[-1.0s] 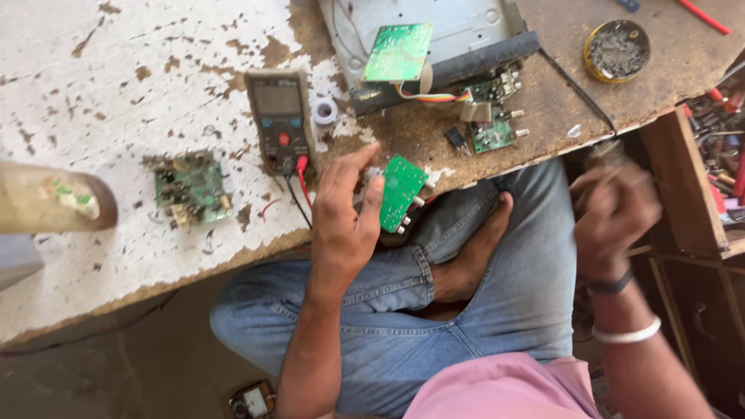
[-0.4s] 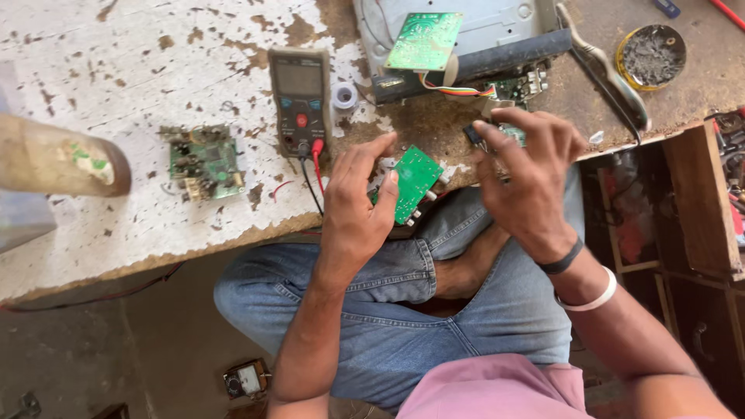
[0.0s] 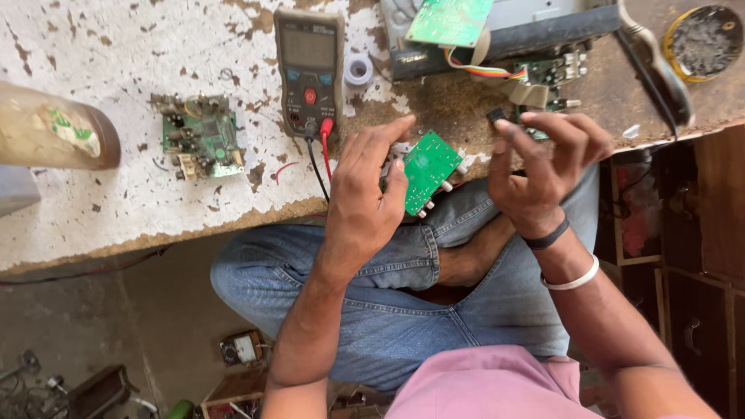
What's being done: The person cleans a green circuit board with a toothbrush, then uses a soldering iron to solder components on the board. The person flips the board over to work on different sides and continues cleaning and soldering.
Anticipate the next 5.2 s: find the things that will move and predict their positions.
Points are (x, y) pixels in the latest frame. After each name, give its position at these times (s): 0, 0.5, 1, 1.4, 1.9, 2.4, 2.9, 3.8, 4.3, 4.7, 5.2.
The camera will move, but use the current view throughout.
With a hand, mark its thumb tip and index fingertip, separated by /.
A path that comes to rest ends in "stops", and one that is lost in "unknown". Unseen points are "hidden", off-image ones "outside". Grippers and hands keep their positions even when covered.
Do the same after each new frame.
small green circuit board with metal knobs: (427, 172) (437, 173) (433, 183) (438, 188) (445, 190) (443, 180) (411, 183) (399, 179) (422, 190) stops
red-handled soldering iron: hidden hidden hidden hidden outside outside (542, 216) (622, 215) (581, 223) (588, 230) (587, 227)
left hand: (398, 165)/(407, 119) (412, 158)/(419, 121) (413, 163)/(411, 128) (421, 168)/(417, 132) (427, 170)/(421, 133) (427, 162)/(415, 127) (440, 216)/(398, 148) (411, 205)/(371, 152) (429, 227)/(399, 172) (428, 220)/(400, 171) (437, 224)/(402, 165)
right hand: (505, 133)/(501, 132) (534, 157)/(543, 141) outside outside outside outside (584, 205)/(556, 220) (661, 246)/(628, 234) (640, 257)/(616, 242) (627, 259)/(608, 242) (618, 259)/(606, 240)

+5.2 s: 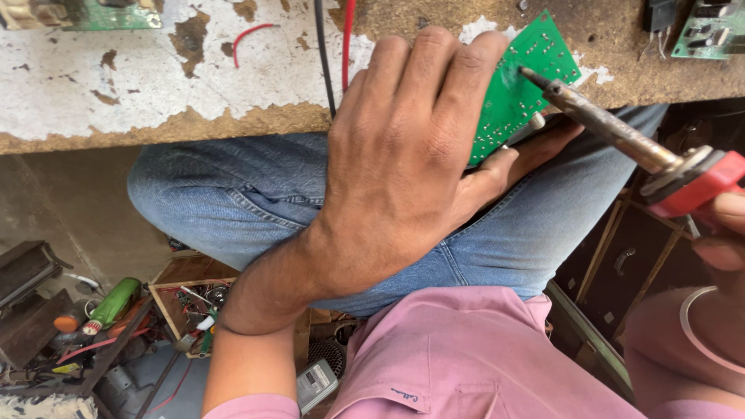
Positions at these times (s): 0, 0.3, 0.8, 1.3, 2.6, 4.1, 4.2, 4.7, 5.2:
small green circuit board with metal knobs: (518, 87) (511, 84) (515, 84) (518, 82) (503, 91) (503, 92) (507, 91) (514, 86) (513, 89)
red-handled soldering iron: (681, 176) (709, 196) (700, 194) (725, 165) (675, 197) (662, 197) (669, 198) (712, 196) (680, 200)
left hand: (510, 154)/(501, 30) (489, 150)/(490, 39) (493, 148)/(500, 35) (496, 146)/(493, 49) (486, 150)/(492, 44) (490, 145)/(492, 44) (491, 147)/(492, 46) (491, 138)/(494, 50) (492, 144)/(492, 56)
right hand: (710, 228)/(698, 197) (722, 231)/(716, 197) (714, 223)/(717, 186) (702, 228)/(715, 190) (691, 262)/(705, 226) (684, 260)/(697, 243) (689, 258)/(700, 243) (728, 256)/(729, 247) (711, 260)/(723, 240)

